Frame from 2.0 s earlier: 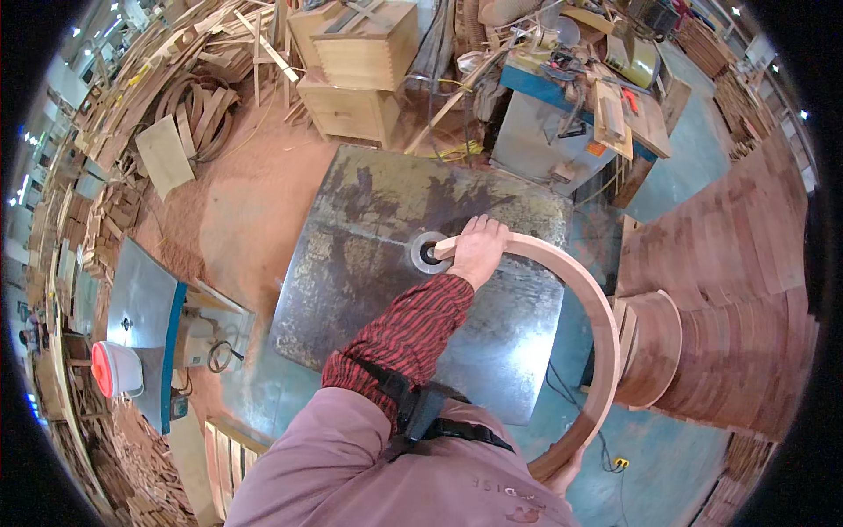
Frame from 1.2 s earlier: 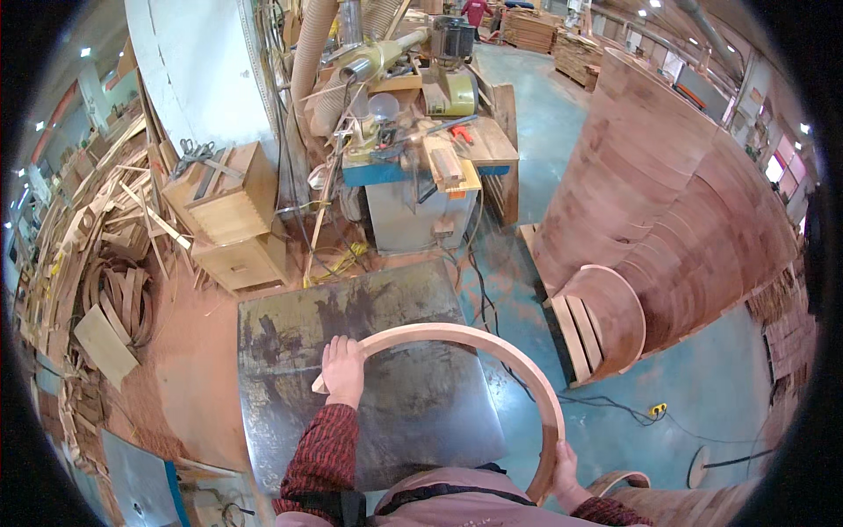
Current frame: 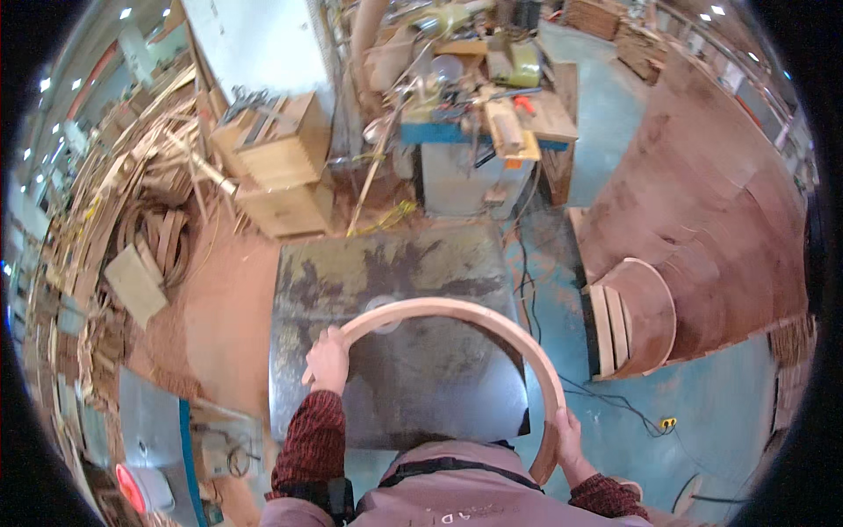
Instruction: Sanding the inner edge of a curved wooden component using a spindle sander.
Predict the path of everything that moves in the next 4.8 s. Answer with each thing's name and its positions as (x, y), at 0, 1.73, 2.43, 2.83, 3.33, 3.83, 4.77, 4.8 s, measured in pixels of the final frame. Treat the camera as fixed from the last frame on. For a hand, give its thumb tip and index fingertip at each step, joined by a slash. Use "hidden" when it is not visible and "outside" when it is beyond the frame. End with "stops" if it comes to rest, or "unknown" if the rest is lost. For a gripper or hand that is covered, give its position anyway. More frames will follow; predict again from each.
semicircular wooden component: (468, 311) (368, 316) (373, 317) (355, 318) (331, 322) (300, 331) (235, 307) (233, 302)
left hand: (344, 341)/(335, 339) (274, 400)/(265, 403) (284, 404)/(275, 409) (273, 420)/(265, 428) (271, 433)/(264, 443) (263, 447)/(259, 457) (230, 426)/(227, 434) (228, 424)/(225, 432)
right hand: (562, 411)/(553, 409) (486, 355)/(491, 350) (521, 379)/(521, 360) (495, 366)/(492, 347) (473, 351)/(468, 333) (440, 339)/(432, 320) (341, 284)/(334, 273) (336, 281)/(330, 271)

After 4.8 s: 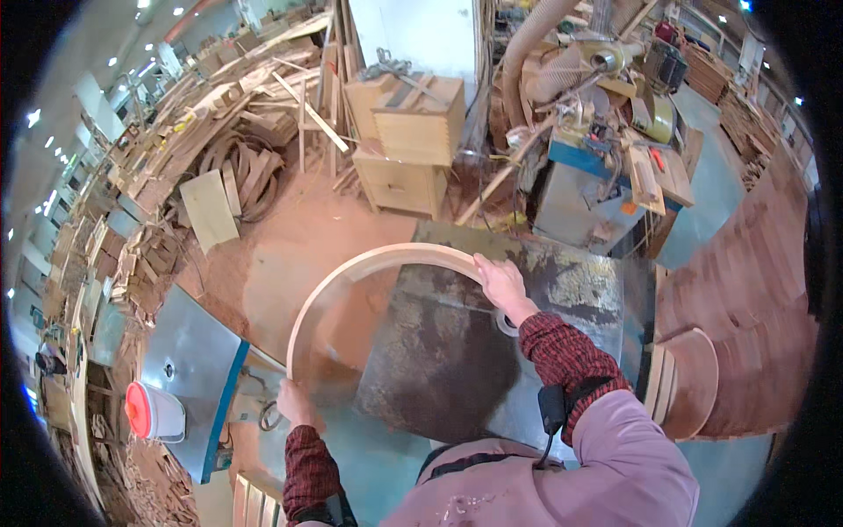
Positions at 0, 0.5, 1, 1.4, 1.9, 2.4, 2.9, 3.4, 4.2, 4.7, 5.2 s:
semicircular wooden component: (362, 261) (354, 258) (490, 342) (636, 439) (713, 491) (721, 506) outside outside outside outside outside
left hand: (299, 381)/(292, 387) (260, 396)/(258, 407) (307, 342)/(301, 332) (513, 363)/(507, 335) (701, 432)/(717, 423) (740, 462)/(749, 461) (700, 498)/(712, 488) (682, 493)/(674, 490) (672, 526)/(671, 525) outside outside
right hand: (483, 273)/(478, 262) (515, 271)/(498, 280) (589, 357)/(575, 368) (696, 464)/(678, 472) (690, 521)/(720, 500) unknown

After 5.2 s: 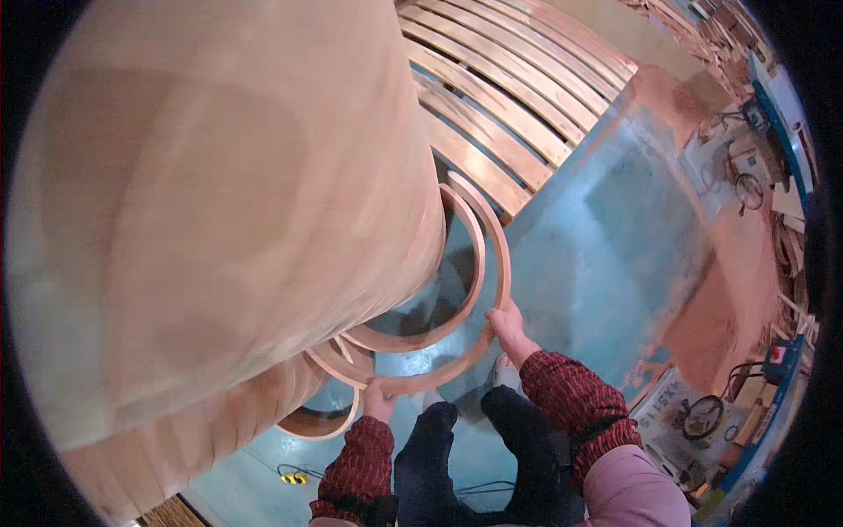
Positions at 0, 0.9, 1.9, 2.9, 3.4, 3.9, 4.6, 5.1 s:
semicircular wooden component: (465, 360) (453, 323) hidden hidden hidden hidden hidden hidden
left hand: (392, 382)/(385, 373) (380, 354)/(377, 349) (502, 446)/(498, 434) (558, 491)/(549, 481) (563, 513)/(564, 497) outside (532, 497)/(532, 484) outside/(533, 520)
right hand: (489, 313)/(492, 301) (464, 286)/(479, 282) outside outside outside outside outside outside

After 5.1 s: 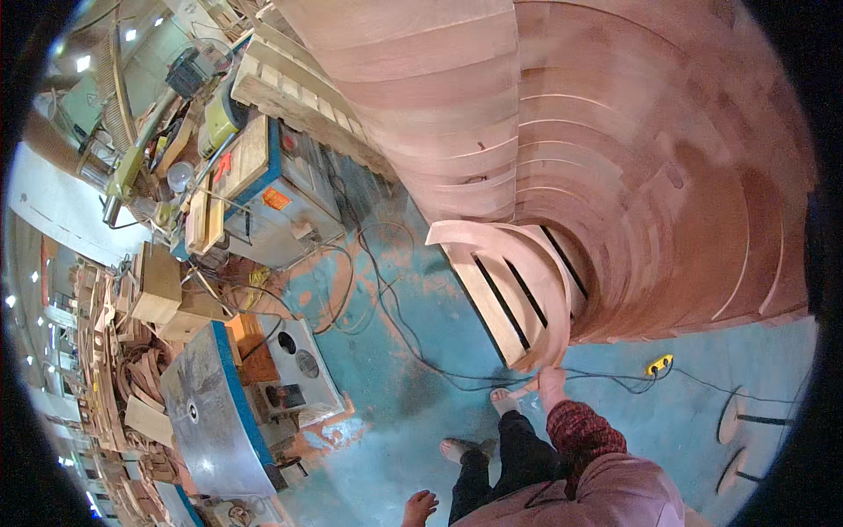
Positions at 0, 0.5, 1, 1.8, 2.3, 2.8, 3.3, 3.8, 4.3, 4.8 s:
semicircular wooden component: (540, 267) (386, 364) outside (255, 502) (293, 477) (290, 482) (286, 477) (278, 471) (265, 463) (254, 452)
left hand: (430, 494)/(430, 490) (319, 469)/(302, 458) outside (210, 512)/(213, 511) (203, 464)/(204, 459) (199, 456)/(201, 449) (198, 450)/(200, 443) (202, 444)/(203, 437) (194, 436)/(192, 428) (183, 428)/(180, 419)
right hand: (543, 370)/(543, 369) (518, 444)/(517, 435) (394, 504)/(405, 496) (255, 445)/(251, 415) (278, 436)/(273, 412) (278, 455)/(282, 435) (273, 446)/(274, 424) (276, 435)/(274, 412) (275, 422)/(284, 400) (263, 409)/(270, 386)

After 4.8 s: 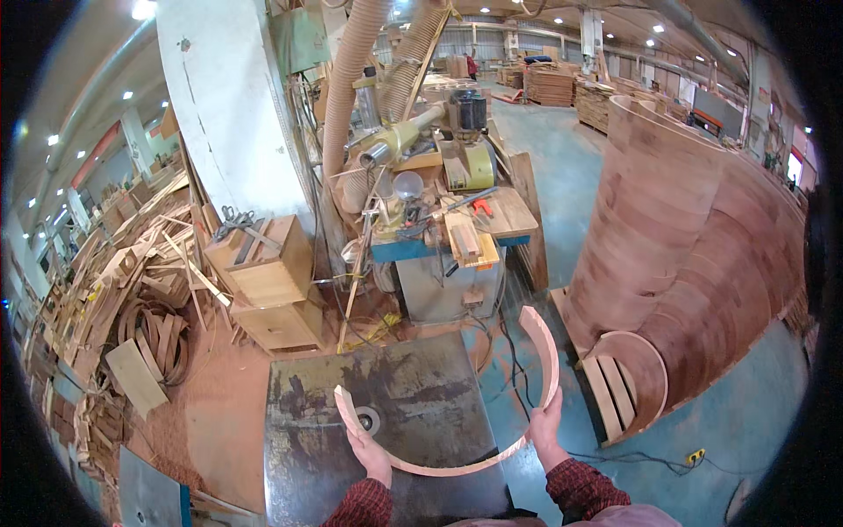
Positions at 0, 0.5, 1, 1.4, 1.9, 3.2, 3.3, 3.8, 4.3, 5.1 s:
semicircular wooden component: (472, 468) (463, 456) (452, 443) (433, 432) (412, 422) (354, 431) (348, 440) (356, 453) (366, 471) (378, 489)
left hand: (361, 428)/(348, 415) (352, 416)/(344, 406) (340, 403)/(333, 395) (325, 393)/(322, 386) (306, 387)/(302, 379) (247, 427)/(238, 416) (248, 438)/(242, 432) (251, 477)/(254, 475) (264, 519)/(258, 518) (383, 495)/(373, 500)
right hand: (538, 410)/(559, 386) (529, 400)/(548, 376) (514, 391)/(533, 367) (493, 378)/(514, 358) (468, 364)/(489, 344) (379, 364)/(390, 342) (376, 366)/(386, 343) (363, 382)/(371, 358) (357, 403)/(359, 377) (360, 423)/(357, 402)

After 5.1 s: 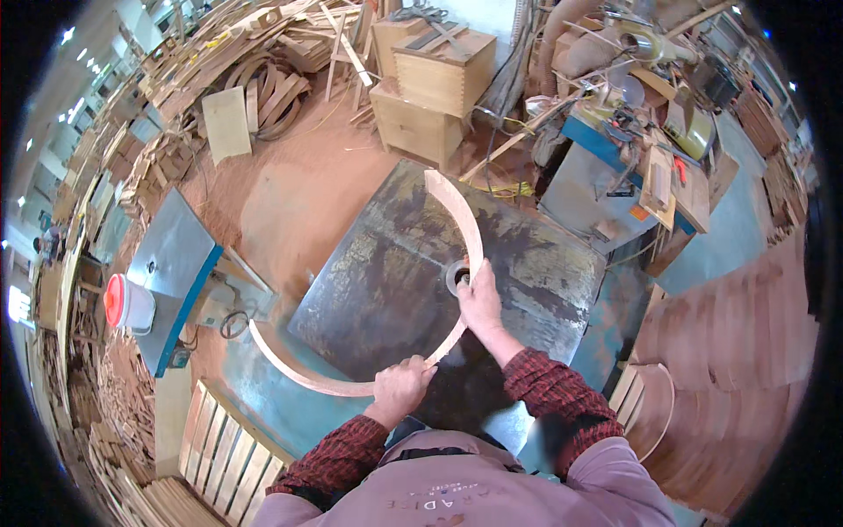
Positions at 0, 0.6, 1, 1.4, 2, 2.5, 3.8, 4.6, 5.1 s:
semicircular wooden component: (432, 361) (422, 373) (401, 394) (395, 409) (392, 415) (386, 417) (408, 181) (487, 416) (468, 378)
left hand: (433, 371)/(418, 369) (428, 385)/(415, 380) (404, 406)/(392, 402) (413, 411)/(408, 409) (427, 410)/(423, 405) (419, 415)/(413, 408) (396, 492)/(390, 456) (318, 349)/(356, 301) (414, 383)/(418, 355)
right hand: (464, 282)/(477, 257) (454, 207)/(454, 187) (466, 232)/(470, 210) (474, 254)/(477, 230) (486, 276)/(492, 252) (490, 289)/(499, 266) (495, 337)/(438, 328) (620, 382)/(632, 363) (599, 370)/(610, 351)

